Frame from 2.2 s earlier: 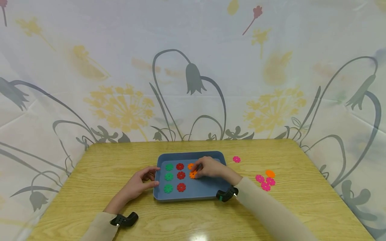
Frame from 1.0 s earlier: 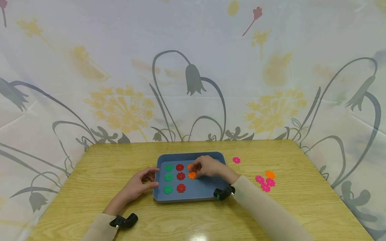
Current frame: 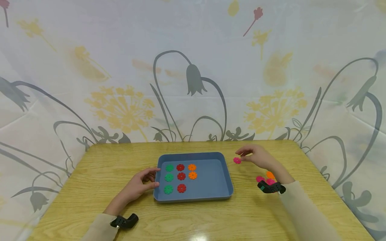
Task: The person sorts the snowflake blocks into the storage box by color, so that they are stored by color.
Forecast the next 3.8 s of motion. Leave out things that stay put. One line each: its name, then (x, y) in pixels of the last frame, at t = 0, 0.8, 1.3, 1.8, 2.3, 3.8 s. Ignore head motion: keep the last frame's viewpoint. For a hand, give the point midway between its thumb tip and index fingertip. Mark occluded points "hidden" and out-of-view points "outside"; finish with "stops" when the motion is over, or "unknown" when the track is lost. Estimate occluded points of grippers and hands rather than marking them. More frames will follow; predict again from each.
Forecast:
orange snowflake block: (270, 175) (270, 175) (271, 175) (271, 174) (275, 170) (260, 161)
right hand: (239, 156) (271, 168) (272, 171) (270, 173) (274, 168) (261, 160)

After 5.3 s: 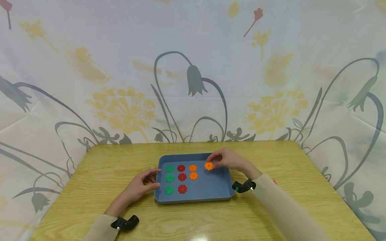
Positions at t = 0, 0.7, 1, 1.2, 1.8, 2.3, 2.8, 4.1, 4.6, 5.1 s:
orange snowflake block: (209, 166) (200, 181) (198, 185) (196, 187) stops
right hand: (211, 164) (202, 179) (200, 182) (199, 184) (198, 185) (204, 173) (224, 158) unknown

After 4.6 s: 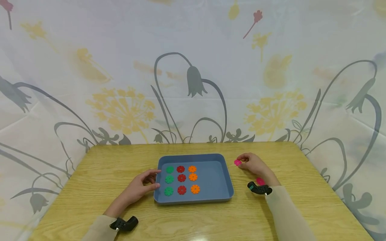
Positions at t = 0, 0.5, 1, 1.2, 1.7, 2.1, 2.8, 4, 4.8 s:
pink snowflake block: (238, 163) (238, 162) (242, 161) (242, 161) (236, 157) (226, 153) (209, 157) (201, 167) (201, 165)
right hand: (239, 162) (240, 161) (243, 157) (243, 158) (237, 156) (228, 153) (211, 157) (203, 166) (203, 166)

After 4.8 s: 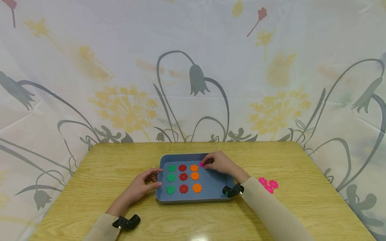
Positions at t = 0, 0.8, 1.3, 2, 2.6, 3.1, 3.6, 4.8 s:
pink snowflake block: (273, 184) (273, 184) (273, 184) (273, 184) (275, 183) (277, 179) (279, 176) (263, 166)
right hand: (205, 165) (240, 155) (268, 166) (274, 180) (275, 181) (276, 177) (279, 172) (264, 165)

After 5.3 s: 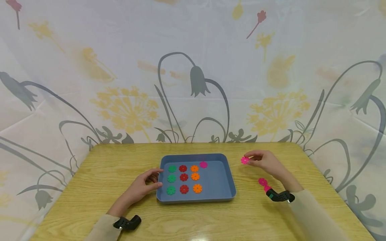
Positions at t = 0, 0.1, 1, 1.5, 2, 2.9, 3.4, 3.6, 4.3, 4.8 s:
pink snowflake block: (245, 160) (242, 159) (209, 161) (205, 163) (206, 170) stops
right hand: (246, 159) (243, 159) (211, 160) (207, 162) (208, 169) (207, 171) (207, 166) (211, 163) (247, 166) (263, 175)

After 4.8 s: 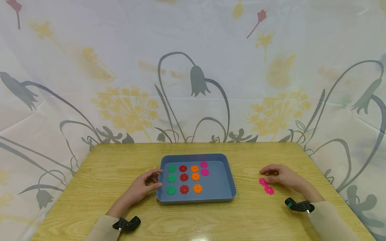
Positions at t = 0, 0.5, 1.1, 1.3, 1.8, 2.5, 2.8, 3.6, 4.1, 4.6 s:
pink snowflake block: (263, 181) (263, 181) (261, 178) (261, 178) (262, 177) (262, 171) (258, 170) (232, 163) (214, 167) (204, 169)
right hand: (263, 175) (262, 178) (260, 177) (261, 177) (262, 174) (263, 167) (259, 167) (234, 161) (216, 165) (206, 167)

